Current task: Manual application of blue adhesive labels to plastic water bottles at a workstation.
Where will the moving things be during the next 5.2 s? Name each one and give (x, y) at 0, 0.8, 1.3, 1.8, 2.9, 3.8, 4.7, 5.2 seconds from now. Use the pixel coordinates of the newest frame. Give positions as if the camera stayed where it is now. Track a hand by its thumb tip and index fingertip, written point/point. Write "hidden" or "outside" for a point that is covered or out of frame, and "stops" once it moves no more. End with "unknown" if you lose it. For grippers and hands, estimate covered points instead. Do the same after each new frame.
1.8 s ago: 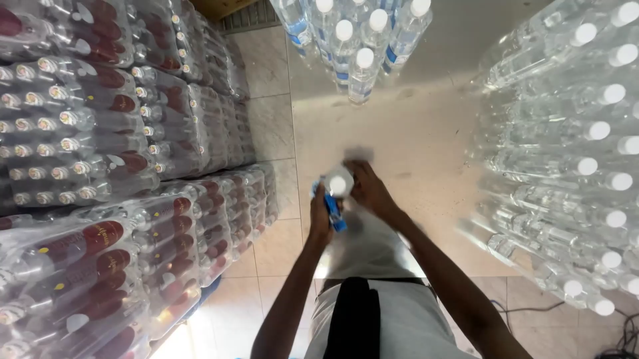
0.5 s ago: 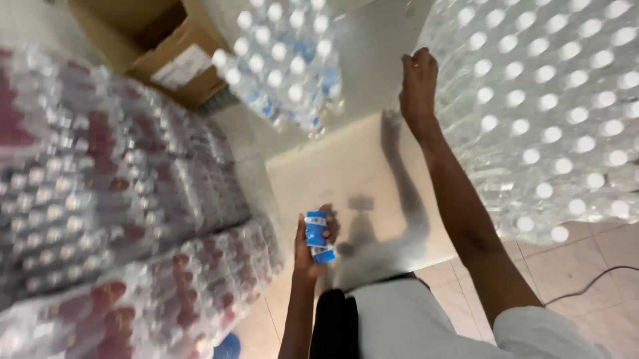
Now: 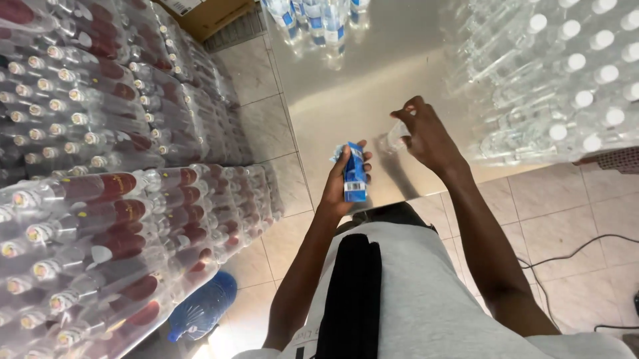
stack of blue and white labels: (353, 172) (371, 183) (375, 169) (385, 162) (373, 154) (364, 149) (377, 140) (378, 147)
blue and white bottle label: hidden (393, 158) (419, 132) (416, 134) (404, 155) (430, 128) (419, 109) (410, 130)
left hand: (347, 149)/(364, 143) (372, 155)/(381, 148) (368, 147)/(376, 138) (382, 145)/(382, 133) (393, 163)/(384, 133) (379, 140)/(373, 125) (392, 126)/(388, 112) (390, 130)/(392, 116)
right hand: (403, 140)/(392, 118) (401, 156)/(412, 139) (430, 112)/(427, 112) (422, 104)/(417, 104) (410, 149)/(405, 130) (431, 110)/(424, 105) (438, 97)/(434, 91) (412, 146)/(417, 133)

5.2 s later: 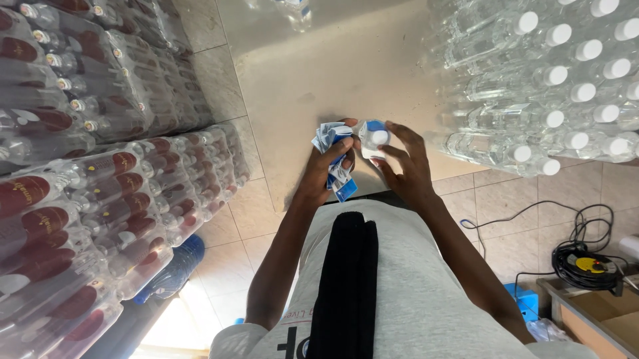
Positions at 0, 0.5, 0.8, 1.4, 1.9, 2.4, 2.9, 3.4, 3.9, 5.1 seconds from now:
stack of blue and white labels: (335, 158) (320, 156) (297, 161) (272, 173) (297, 156) (297, 150) (304, 150) (313, 150) (308, 152) (307, 152)
clear water bottle with white cap: (371, 138) (364, 132) (357, 129) (264, 37) stops
clear water bottle with white cap: hidden hidden hidden hidden (471, 57) (362, 119) stops
blue and white bottle label: (372, 139) (369, 133) (364, 126) (320, 12) hidden hidden hidden hidden hidden hidden
blue and white bottle label: hidden hidden hidden hidden hidden hidden (327, 154) (334, 151) (392, 118) (381, 129)
left hand: (349, 141)/(354, 121) (328, 137)/(338, 120) (300, 137)/(313, 129) (268, 153)/(276, 137) (290, 137)/(311, 117) (290, 131)/(295, 111) (300, 132)/(301, 111) (327, 140)/(328, 120) (318, 141)/(318, 121) (316, 142)/(317, 123)
right hand: (372, 157)/(378, 146) (366, 147)/(393, 111) (355, 139)/(373, 108) (327, 24)/outside (454, 60)/(476, 34) (343, 152)/(367, 114) (346, 150)/(358, 133) (352, 137)/(352, 121) (390, 104)/(406, 98) (392, 110)/(409, 134)

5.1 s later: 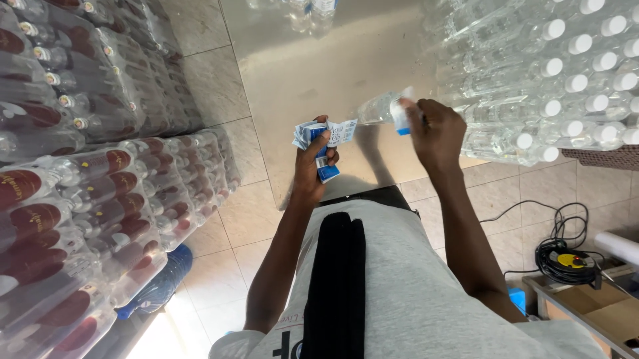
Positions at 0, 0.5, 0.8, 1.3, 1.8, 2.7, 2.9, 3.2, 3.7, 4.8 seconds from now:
stack of blue and white labels: (316, 146) (315, 146) (316, 147) (310, 154) (289, 160) (315, 133) (317, 125) (320, 131) (332, 145) (306, 155)
clear water bottle with white cap: (380, 108) (380, 108) (380, 108) (381, 104) (346, 32) (317, 12) stops
clear water bottle with white cap: hidden hidden hidden hidden hidden (431, 44) (397, 87) (385, 100) (397, 106) (397, 106)
blue and white bottle label: (402, 114) (404, 107) (395, 100) (375, 105) (343, 44) (316, 24) stops
blue and white bottle label: (342, 132) (341, 131) (342, 132) (334, 136) (309, 140) (343, 104) (346, 94) (349, 97) (372, 125) (388, 102)
left hand: (327, 135)/(326, 117) (324, 135)/(323, 115) (326, 137)/(324, 120) (317, 141)/(315, 124) (295, 145)/(292, 131) (330, 120)/(324, 105) (333, 115)/(325, 94) (334, 120)/(329, 99) (349, 139)/(347, 116) (318, 144)/(313, 127)
right hand: (402, 102)/(418, 126) (391, 110)/(413, 87) (382, 114)/(408, 83) (359, 122)/(382, 98) (331, 58)/(350, 31) (427, 48)/(450, 11) (394, 93)/(417, 53) (373, 114)/(386, 70) (369, 137)/(383, 108) (398, 110)/(405, 82)

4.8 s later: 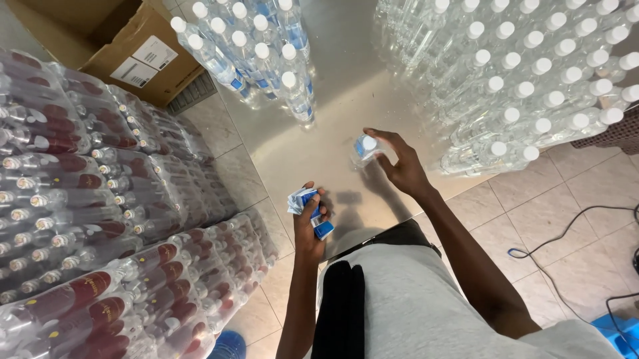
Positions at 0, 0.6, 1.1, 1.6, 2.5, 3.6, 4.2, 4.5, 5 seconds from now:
stack of blue and white labels: (310, 209) (307, 214) (300, 218) (299, 216) (321, 195) (324, 193) (319, 188) (314, 189) (322, 184)
clear water bottle with white cap: (364, 151) (362, 150) (353, 131) (313, 92) (304, 97) stops
clear water bottle with white cap: hidden hidden hidden hidden (375, 117) (356, 153) stops
blue and white bottle label: (365, 148) (361, 153) (351, 137) (315, 102) (307, 106) stops
left hand: (317, 198)/(312, 185) (312, 200)/(307, 188) (304, 205)/(298, 194) (287, 204)/(296, 191) (314, 178)/(320, 166) (315, 174)/(322, 169) (310, 175)/(310, 162) (303, 178)/(309, 159) (314, 177)/(315, 158)
right hand: (373, 151)/(369, 129) (356, 165)/(371, 132) (345, 149)/(355, 126) (315, 121)/(322, 79) (366, 121)/(374, 88) (345, 188)/(347, 178) (332, 205)/(330, 187) (327, 210)/(327, 186) (327, 185)/(331, 167)

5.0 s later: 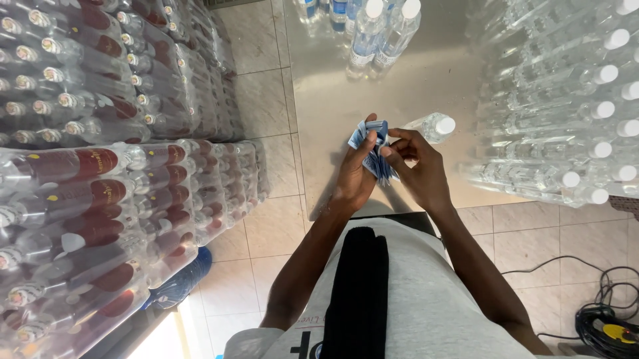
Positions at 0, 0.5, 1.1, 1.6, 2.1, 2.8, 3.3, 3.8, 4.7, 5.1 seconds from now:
stack of blue and white labels: (372, 147) (376, 150) (370, 151) (371, 153) (369, 152) (370, 152) (369, 153) (362, 151) stops
left hand: (371, 137)/(374, 116) (378, 147)/(373, 124) (377, 144)/(379, 117) (373, 137)/(385, 121) (375, 138)/(384, 122) (379, 149)/(376, 119) (376, 147)/(380, 118) (367, 147)/(374, 117) (370, 144)/(369, 120) (367, 140)/(375, 122)
right hand: (383, 149)/(392, 132) (383, 146)/(389, 137) (375, 164)/(389, 136) (386, 159)/(394, 133) (383, 161)/(392, 136) (386, 159)/(392, 137) (385, 161)/(391, 137) (378, 167)/(384, 138) (390, 152)/(389, 144) (402, 144)/(402, 139)

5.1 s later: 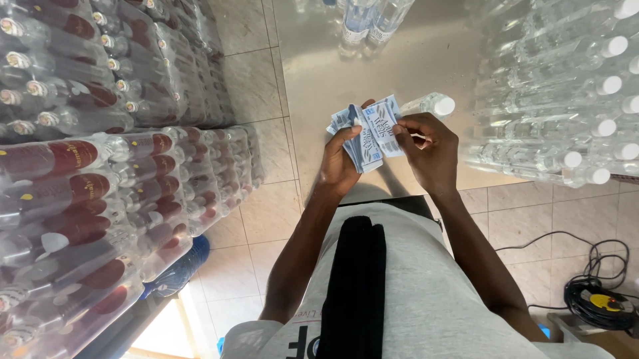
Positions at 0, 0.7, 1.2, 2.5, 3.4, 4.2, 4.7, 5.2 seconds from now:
stack of blue and white labels: (354, 139) (362, 142) (352, 149) (374, 173) (361, 170) (353, 167) (336, 167) (355, 159)
clear water bottle with white cap: (427, 107) (427, 107) (427, 107) (427, 107) (427, 107) (417, 101) (390, 45) (383, 38)
blue and white bottle label: (383, 127) (392, 136) (400, 130) (395, 157) (457, 110) (415, 105) (388, 55) (383, 48)
left hand: (360, 123)/(369, 104) (383, 135)/(383, 124) (361, 124)/(371, 120) (382, 143)/(401, 154) (364, 146)/(389, 142) (351, 145)/(378, 138) (328, 143)/(355, 135) (357, 133)/(382, 134)
right hand: (397, 127)/(397, 122) (403, 125)/(401, 118) (403, 135)/(405, 117) (397, 149)/(403, 113) (442, 125)/(456, 103) (401, 119)/(422, 99) (368, 69)/(393, 41) (554, 77)/(609, 39)

